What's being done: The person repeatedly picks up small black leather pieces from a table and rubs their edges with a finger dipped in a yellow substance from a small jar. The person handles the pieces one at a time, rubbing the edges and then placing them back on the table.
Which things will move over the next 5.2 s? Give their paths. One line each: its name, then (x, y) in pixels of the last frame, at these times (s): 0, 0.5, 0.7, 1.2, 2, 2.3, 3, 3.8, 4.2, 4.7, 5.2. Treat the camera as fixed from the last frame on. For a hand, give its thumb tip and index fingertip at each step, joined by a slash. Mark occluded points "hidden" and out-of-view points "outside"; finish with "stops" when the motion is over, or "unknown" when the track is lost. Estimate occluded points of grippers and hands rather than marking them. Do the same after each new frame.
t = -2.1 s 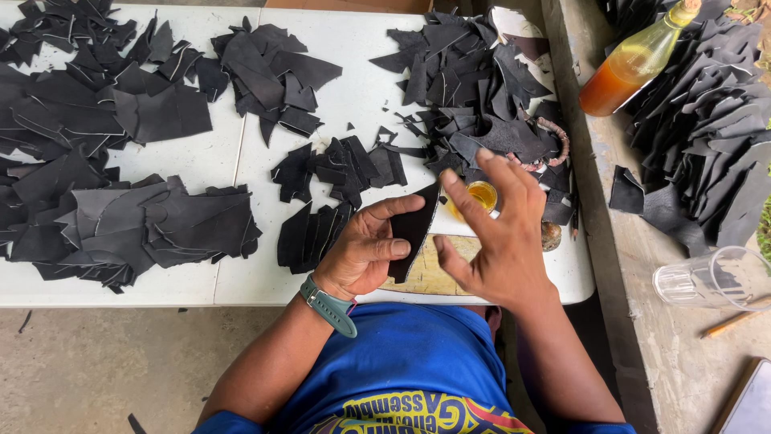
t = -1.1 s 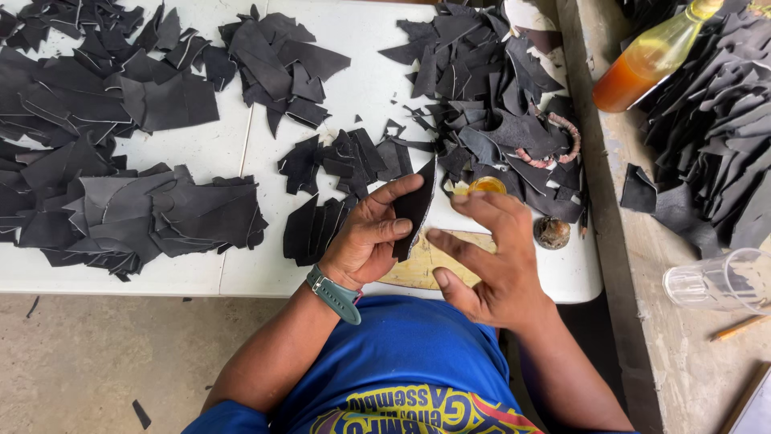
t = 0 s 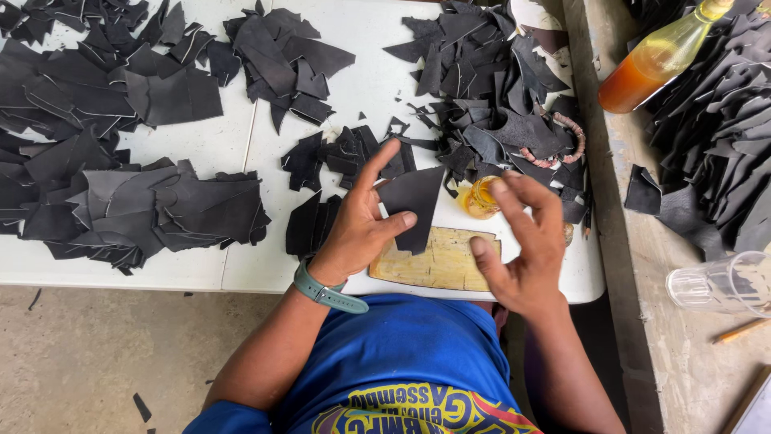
black leather piece, wide and tapered: (412, 205) (405, 217) (407, 222) (368, 190) (321, 167) (309, 161) (303, 156) stops
small black leather piece: hidden hidden hidden hidden hidden hidden hidden (459, 149) (457, 154) (442, 170) (456, 193)
left hand: (414, 221)/(400, 149) (401, 224)/(403, 166) (403, 227)/(412, 182) (361, 186)/(371, 150) (300, 130)/(292, 122) (281, 171)/(300, 160) (446, 166)/(437, 138) (456, 154)/(451, 145) (452, 157)/(450, 150) (440, 180)/(435, 174) (429, 194)/(424, 203)
right hand: (472, 236)/(496, 185) (451, 262)/(459, 209) (444, 233)/(458, 177) (499, 239)/(533, 184) (515, 233)/(562, 183) (557, 163)/(612, 108) (513, 141)/(556, 66) (494, 154)/(506, 103) (480, 182)/(516, 100) (538, 139)/(598, 67) (467, 203)/(501, 141)

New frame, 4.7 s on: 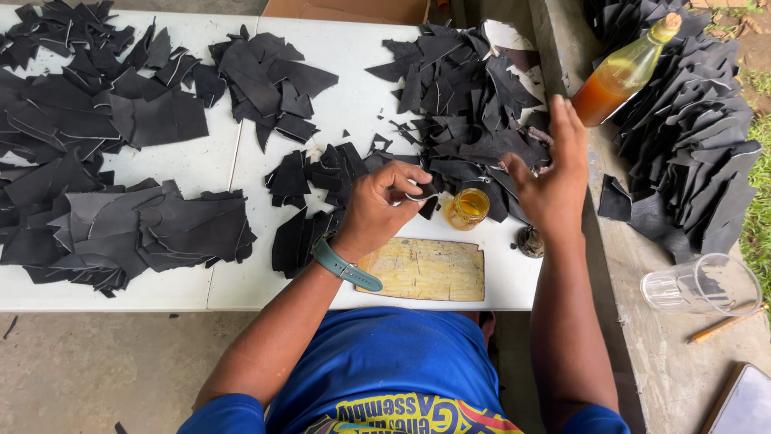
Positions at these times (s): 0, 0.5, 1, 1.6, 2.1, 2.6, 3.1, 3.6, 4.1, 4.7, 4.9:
small black leather piece: (423, 192) (436, 214) (423, 241) (424, 242) (427, 248) (417, 223) (421, 225) (411, 208) (418, 199) (409, 190) (415, 206)
left hand: (421, 202)/(416, 196) (411, 215)/(406, 224) (431, 248)/(427, 219) (425, 253)/(435, 236) (424, 258)/(438, 242) (408, 238)/(422, 199) (413, 238)/(425, 201) (412, 225)/(414, 200) (427, 230)/(423, 175) (416, 224)/(412, 168) (402, 213)/(414, 185)
right hand: (511, 161)/(561, 96) (448, 223)/(478, 163) (434, 227)/(459, 164) (481, 233)/(479, 213) (478, 231)/(483, 215) (484, 293)/(462, 217) (459, 285)/(446, 231) (454, 307)/(447, 252) (449, 295)/(440, 223) (439, 299)/(435, 251) (445, 309)/(442, 257)

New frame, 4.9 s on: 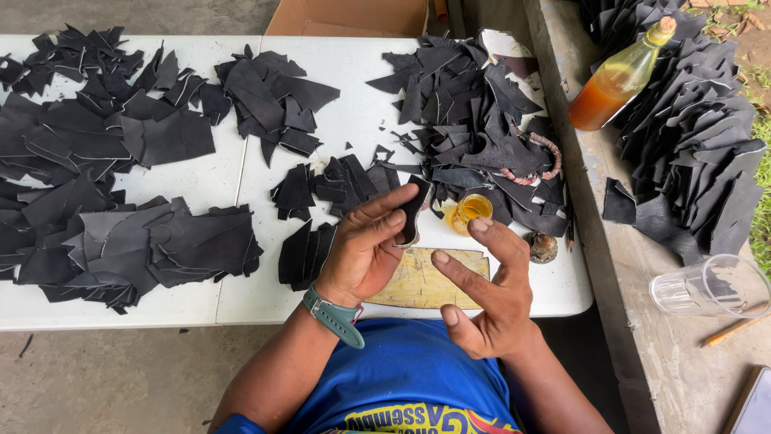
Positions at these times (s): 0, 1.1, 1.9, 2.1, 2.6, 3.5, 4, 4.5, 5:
small black leather piece: (412, 210) (294, 219) hidden hidden hidden hidden hidden hidden hidden
long narrow black leather piece: hidden hidden hidden hidden (478, 157) (436, 226) (418, 238) (427, 232) (419, 240)
left hand: (399, 217)/(410, 189) (287, 231)/(278, 225) (355, 192)/(368, 188) (347, 195)/(369, 191) (357, 160)/(356, 150) (439, 218)/(442, 218) (425, 219)/(425, 208) stops
right hand: (442, 309)/(438, 258) (511, 242)/(531, 195) (524, 176)/(556, 126) (495, 178)/(505, 118) (498, 167)/(532, 104) (464, 203)/(500, 143) (470, 234)/(471, 204) (465, 239)/(467, 213) (492, 244)/(493, 200)

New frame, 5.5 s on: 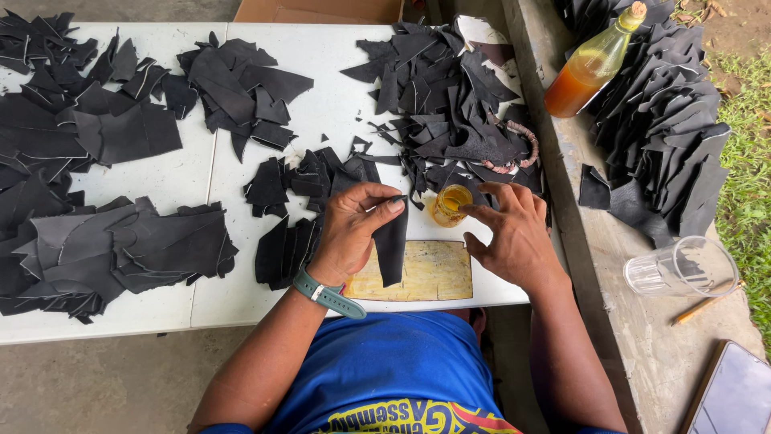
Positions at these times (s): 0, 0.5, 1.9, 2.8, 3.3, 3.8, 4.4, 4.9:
long narrow black leather piece: (390, 239) (406, 254) (398, 250) (402, 236) (386, 233) stops
left hand: (398, 208)/(397, 198) (408, 212)/(416, 211) (399, 205)/(407, 208) (398, 204)/(397, 195) (381, 218)/(375, 198) (383, 219)/(378, 191) (381, 217)/(380, 192) (388, 216)/(388, 196)
right hand: (469, 238)/(464, 213) (462, 268)/(444, 219) (434, 272)/(423, 227) (410, 282)/(455, 194) (462, 221)/(461, 197) (462, 222)/(461, 202) (446, 225)/(451, 194) (441, 281)/(418, 228)

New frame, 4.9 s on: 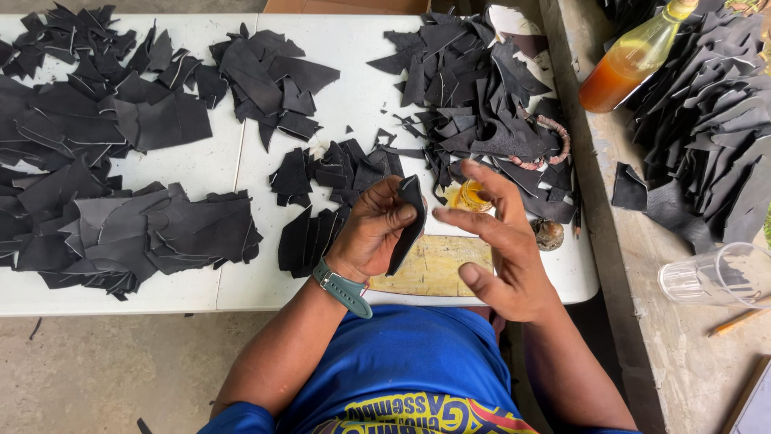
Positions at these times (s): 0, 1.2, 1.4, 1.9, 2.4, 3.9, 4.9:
long narrow black leather piece: (408, 223) (401, 206) (399, 204) (409, 207) (416, 203) (338, 186) hidden
left hand: (408, 208)/(408, 189) (389, 206)/(388, 183) (397, 210)/(394, 183) (402, 212)/(401, 193) (406, 220)/(411, 180) (343, 165)/(342, 151) (346, 183)/(349, 185)
right hand: (458, 276)/(437, 221) (479, 211)/(476, 193) (477, 211)/(475, 194) (436, 294)/(434, 231) (430, 290)/(426, 242) (505, 239)/(536, 187) (528, 147)/(558, 92)

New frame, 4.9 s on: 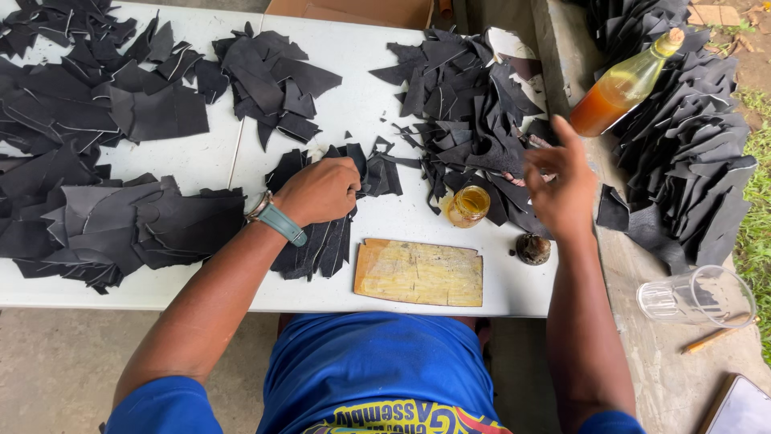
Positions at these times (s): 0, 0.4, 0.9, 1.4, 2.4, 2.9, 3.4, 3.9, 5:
large pointed black leather piece: hidden hidden (521, 121) (470, 177) (293, 84) (303, 90) stops
triangular black leather piece: hidden hidden hidden hidden hidden hidden (475, 240) (412, 209) (404, 271)
left hand: (348, 190)/(351, 192) (348, 171)/(352, 171) (352, 165)/(349, 157) (461, 196)/(465, 186) (286, 97)/(251, 74) (380, 170)/(373, 152) (471, 226)/(469, 198) (400, 209)/(393, 202) (399, 258)/(391, 250)
right hand: (529, 167)/(560, 117) (465, 177)/(466, 99) (536, 113)/(577, 68) (493, 179)/(534, 127) (521, 214)/(573, 170) (503, 215)/(535, 149) (503, 254)/(516, 159) (468, 228)/(473, 205) (517, 231)/(517, 203)

